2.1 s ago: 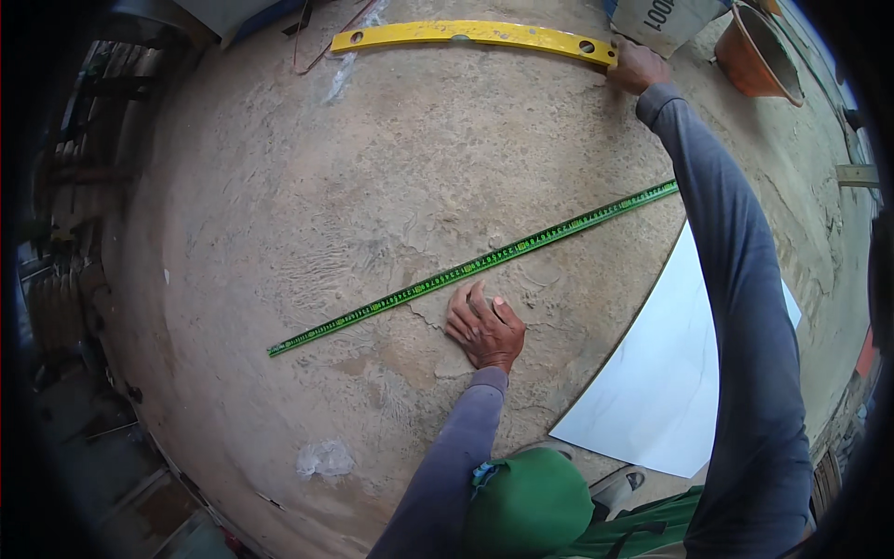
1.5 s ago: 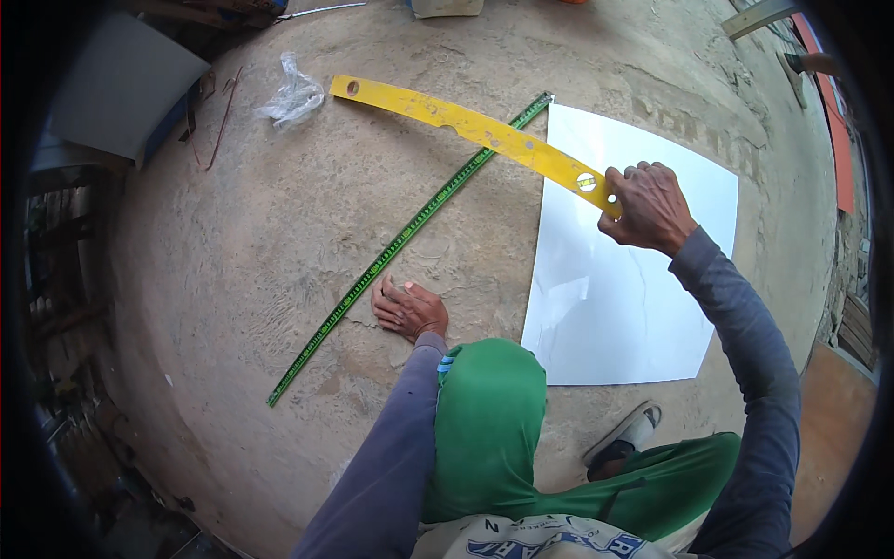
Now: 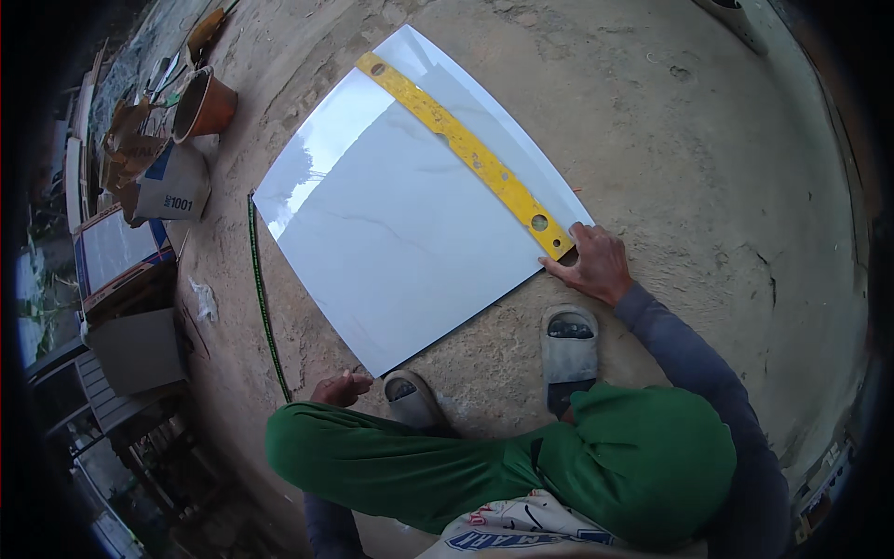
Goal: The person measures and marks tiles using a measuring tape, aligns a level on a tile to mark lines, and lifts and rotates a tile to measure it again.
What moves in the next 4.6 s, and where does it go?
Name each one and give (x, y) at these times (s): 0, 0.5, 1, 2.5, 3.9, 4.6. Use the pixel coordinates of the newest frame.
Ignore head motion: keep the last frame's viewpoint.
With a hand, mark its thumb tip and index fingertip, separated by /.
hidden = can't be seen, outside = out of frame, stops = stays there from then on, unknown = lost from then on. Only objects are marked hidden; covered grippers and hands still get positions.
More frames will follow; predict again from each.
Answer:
yellow spirit level: (465, 145) (466, 152) (466, 152) (475, 129) (477, 147) (476, 147)
left hand: (340, 365)/(362, 376) (389, 429)/(405, 453) (422, 270)/(416, 262) (449, 94)/(403, 70) (413, 104)/(418, 80) (424, 96)/(398, 68)
right hand: (555, 258)/(575, 239) (591, 190)/(598, 190) (559, 271)/(582, 239) (566, 259)/(590, 233) (562, 268)/(586, 240) (560, 269)/(584, 243)

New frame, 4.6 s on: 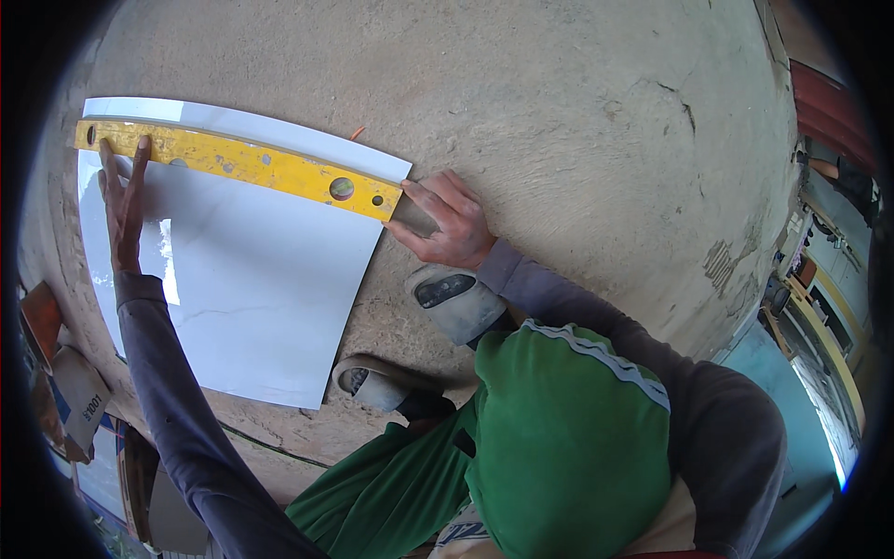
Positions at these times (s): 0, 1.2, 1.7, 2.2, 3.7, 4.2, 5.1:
yellow spirit level: (223, 157) (196, 145) (198, 144) (200, 143) (227, 157) (223, 157) (177, 141)
left hand: (144, 151)/(112, 139) (167, 136)/(118, 138) (179, 139)/(119, 136) (180, 140)/(120, 135) (179, 147)/(120, 142) (191, 145)/(118, 139) (211, 145)/(131, 134)
right hand: (399, 227)/(408, 185) (409, 215)/(414, 182) (414, 213)/(417, 180) (416, 214)/(417, 181) (403, 224)/(412, 184) (403, 230)/(411, 191) (309, 192)/(306, 158)

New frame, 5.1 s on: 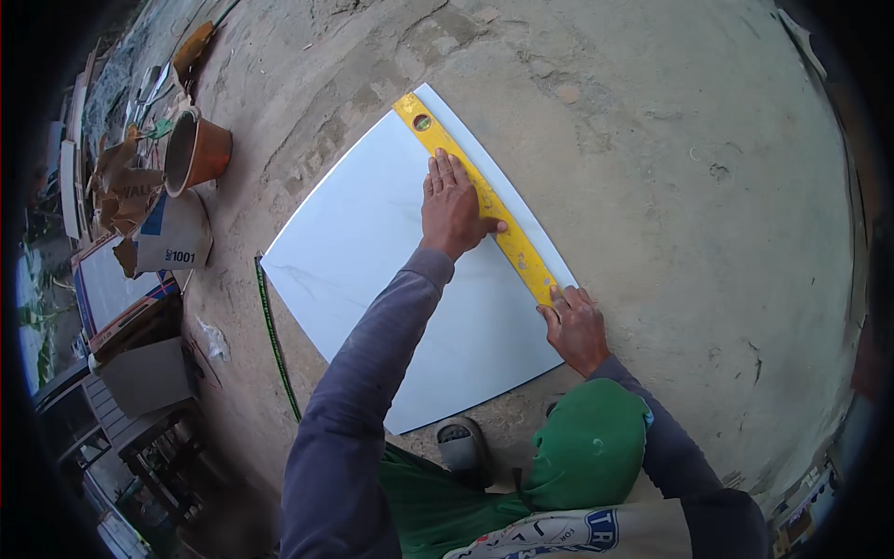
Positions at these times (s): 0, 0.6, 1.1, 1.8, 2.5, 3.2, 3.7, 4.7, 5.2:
yellow spirit level: (492, 210) (488, 200) (502, 223) (503, 240) (504, 238) (505, 236) (500, 231) (500, 220) (503, 230)
small thin marking tool: hidden hidden hidden (631, 340) (598, 343) (601, 341) (527, 209) hidden hidden
right hand: (545, 312)/(555, 291) (550, 312)/(559, 294) (559, 309)/(564, 295) (641, 345)/(635, 337) (605, 336)/(601, 339) (614, 320)/(608, 318) (525, 194)/(522, 201) (423, 87)/(433, 82) (408, 92)/(413, 81)

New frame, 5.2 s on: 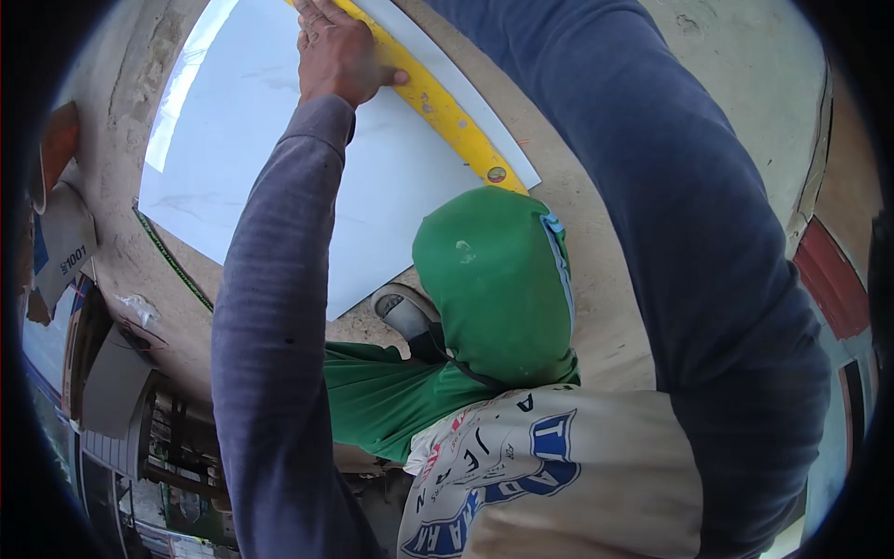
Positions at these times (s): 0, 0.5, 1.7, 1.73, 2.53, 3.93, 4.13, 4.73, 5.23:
small thin marking tool: hidden hidden hidden hidden (522, 159) (405, 37) outside (396, 29) (424, 58)
right hand: outside outside outside outside (530, 172)/(533, 174) (415, 39)/(423, 42) outside outside (437, 74)/(442, 69)

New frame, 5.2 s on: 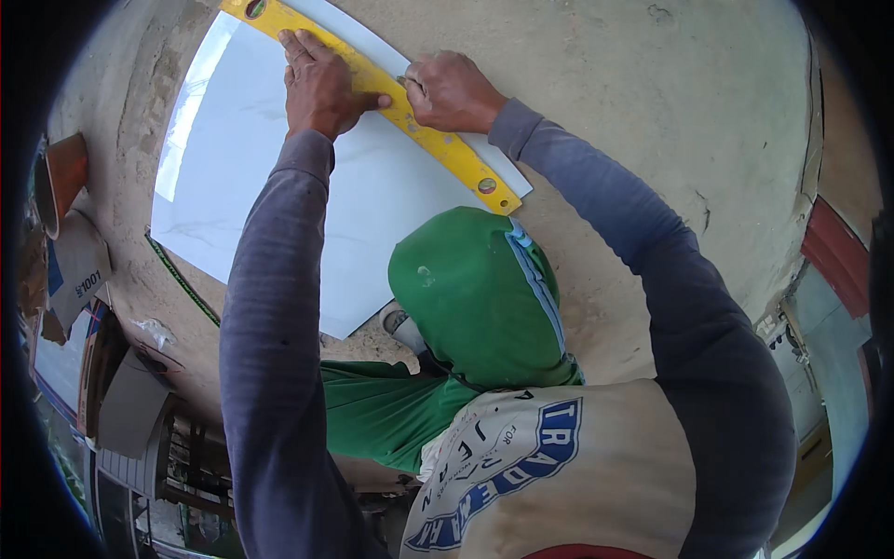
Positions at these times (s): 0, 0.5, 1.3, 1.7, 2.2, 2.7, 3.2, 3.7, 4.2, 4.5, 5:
yellow spirit level: (384, 92) (376, 92) (382, 87) (385, 84) (384, 94) (376, 88) (379, 87) (390, 88) (386, 93) (375, 90) (358, 149)
small thin marking tool: (405, 81) (531, 195) hidden hidden hidden (316, 7) hidden hidden hidden (569, 230) hidden
right hand: (418, 95)/(423, 89) (539, 205)/(538, 203) outside (282, 6)/outside (521, 196)/(527, 199) (320, 11)/(327, 14) outside (321, 24)/(331, 3) (533, 210)/(534, 205) (570, 239)/(571, 241) (561, 103)/(570, 98)

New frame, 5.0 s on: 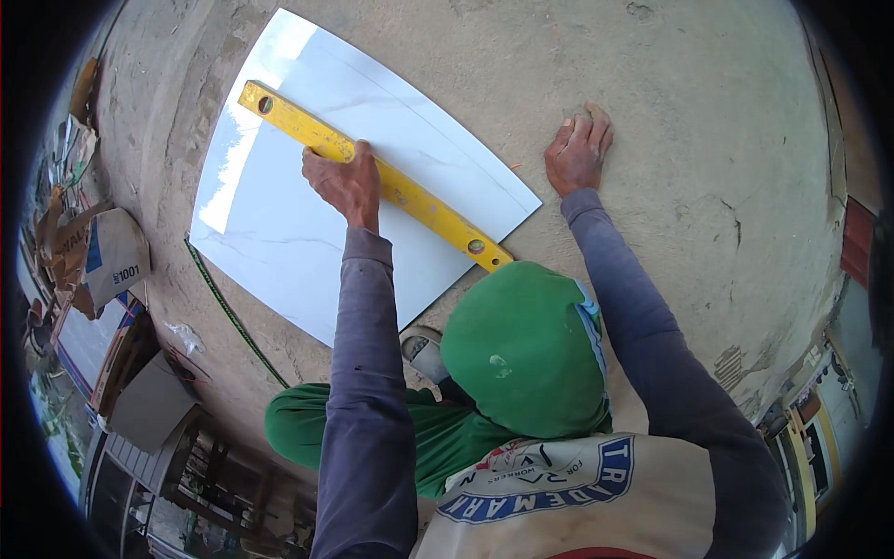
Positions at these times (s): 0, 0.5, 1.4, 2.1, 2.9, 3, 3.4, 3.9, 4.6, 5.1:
yellow spirit level: (380, 173) (361, 202) outside stops
left hand: (362, 142)/(315, 147) (352, 184)/(317, 189) (318, 24)/(297, 38) (302, 412)/(292, 401) (480, 534)/(435, 497) (480, 549)/(439, 515) (449, 558)/(431, 532) (365, 537)/(374, 531) (350, 523)/(355, 518) (234, 512)/(243, 508)
right hand: (567, 121)/(576, 116) (569, 126)/(581, 119) (579, 111)/(588, 105) (580, 112)/(591, 101) (679, 454)/(687, 448) (667, 493)/(681, 482) outside/(623, 545) outside (261, 485)/(261, 476) (135, 450)/(138, 441)

